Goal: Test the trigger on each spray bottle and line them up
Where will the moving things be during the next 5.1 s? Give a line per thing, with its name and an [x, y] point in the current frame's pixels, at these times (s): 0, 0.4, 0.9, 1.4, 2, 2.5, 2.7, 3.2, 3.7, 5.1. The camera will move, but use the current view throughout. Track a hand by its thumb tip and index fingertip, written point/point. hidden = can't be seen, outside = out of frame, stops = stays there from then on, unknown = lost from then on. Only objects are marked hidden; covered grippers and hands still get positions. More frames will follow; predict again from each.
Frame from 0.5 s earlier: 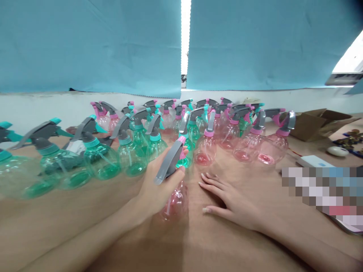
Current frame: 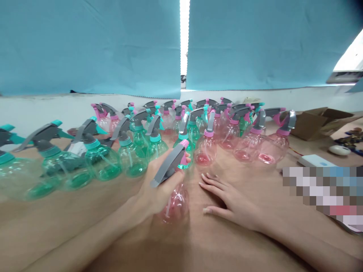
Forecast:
pink spray bottle with grey trigger head: [174, 190] [177, 190] [210, 185] [247, 163] [229, 141] stops
pink spray bottle with grey trigger head: [252, 139] [252, 139] [252, 139] [252, 139] [252, 139] [252, 139] [252, 139] [249, 136] [257, 147] [185, 191]
left hand: [181, 170]/[186, 167] [183, 172]/[188, 165] [220, 166]/[222, 156] [264, 164]/[243, 137] [219, 186]/[224, 176] [221, 184]/[226, 177] [221, 185]/[226, 178] [230, 189]/[233, 182] [243, 183]/[241, 176] [196, 172]/[203, 148]
right hand: [206, 213]/[199, 183] [206, 213]/[198, 184] [221, 210]/[214, 175] unknown

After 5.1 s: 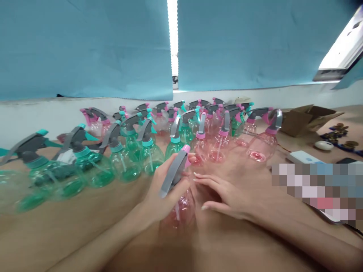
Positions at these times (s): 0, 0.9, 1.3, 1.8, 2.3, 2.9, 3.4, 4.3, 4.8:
left hand: [188, 177]/[194, 153] [185, 179]/[190, 177] [186, 179]/[190, 173] [188, 176]/[195, 154] [188, 175]/[196, 157] [187, 178]/[194, 167] [185, 179]/[193, 167] [184, 179]/[189, 171] [184, 177]/[192, 168]

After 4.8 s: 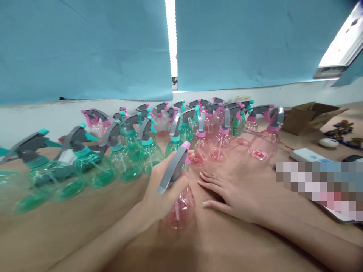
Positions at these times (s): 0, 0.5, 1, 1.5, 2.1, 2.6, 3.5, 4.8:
left hand: [183, 175]/[191, 166] [182, 175]/[187, 172] [184, 174]/[192, 162] [184, 175]/[188, 172] [184, 172]/[191, 152] [185, 172]/[192, 153] [185, 171]/[192, 153] [186, 170]/[191, 148]

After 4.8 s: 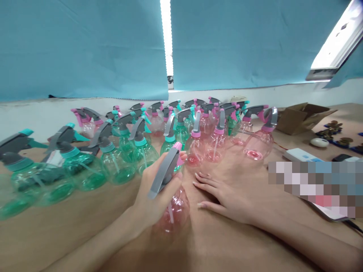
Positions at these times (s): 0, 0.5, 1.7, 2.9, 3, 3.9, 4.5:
pink spray bottle with grey trigger head: [171, 196] [171, 195] [171, 201] [244, 160] [251, 158] [239, 135] [240, 138]
left hand: [179, 172]/[185, 149] [180, 173]/[185, 150] [178, 177]/[184, 178] [254, 149]/[251, 137] [263, 152]/[252, 131] [226, 183]/[235, 181] [226, 180]/[235, 179]
right hand: [199, 209]/[194, 183] [199, 208]/[194, 183] [199, 209]/[192, 183] [232, 185]/[229, 163] unknown

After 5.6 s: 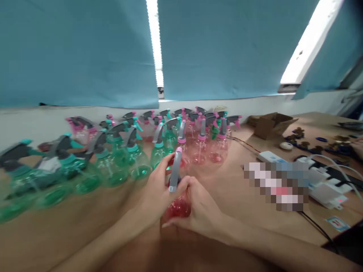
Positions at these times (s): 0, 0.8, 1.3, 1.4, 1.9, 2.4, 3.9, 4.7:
pink spray bottle with grey trigger head: [178, 193] [149, 200] [150, 199] [150, 198] [150, 199] [150, 200] [148, 200] [149, 198]
left hand: [188, 176]/[180, 154] [150, 183]/[158, 173] [151, 178]/[156, 165] [152, 177]/[156, 160] [153, 177]/[157, 158] [155, 178]/[159, 160] [154, 192]/[164, 176] [152, 179]/[155, 166]

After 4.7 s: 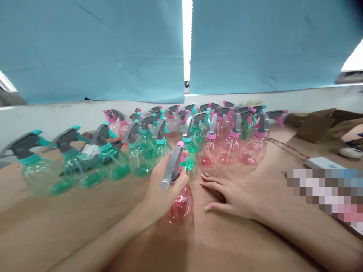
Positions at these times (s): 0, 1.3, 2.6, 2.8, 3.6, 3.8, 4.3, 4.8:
left hand: [184, 171]/[188, 158] [187, 172]/[187, 148] [187, 170]/[187, 149] [187, 170]/[187, 148] [185, 171]/[188, 167] [186, 171]/[190, 166] [187, 169]/[186, 146] [187, 169]/[186, 145]

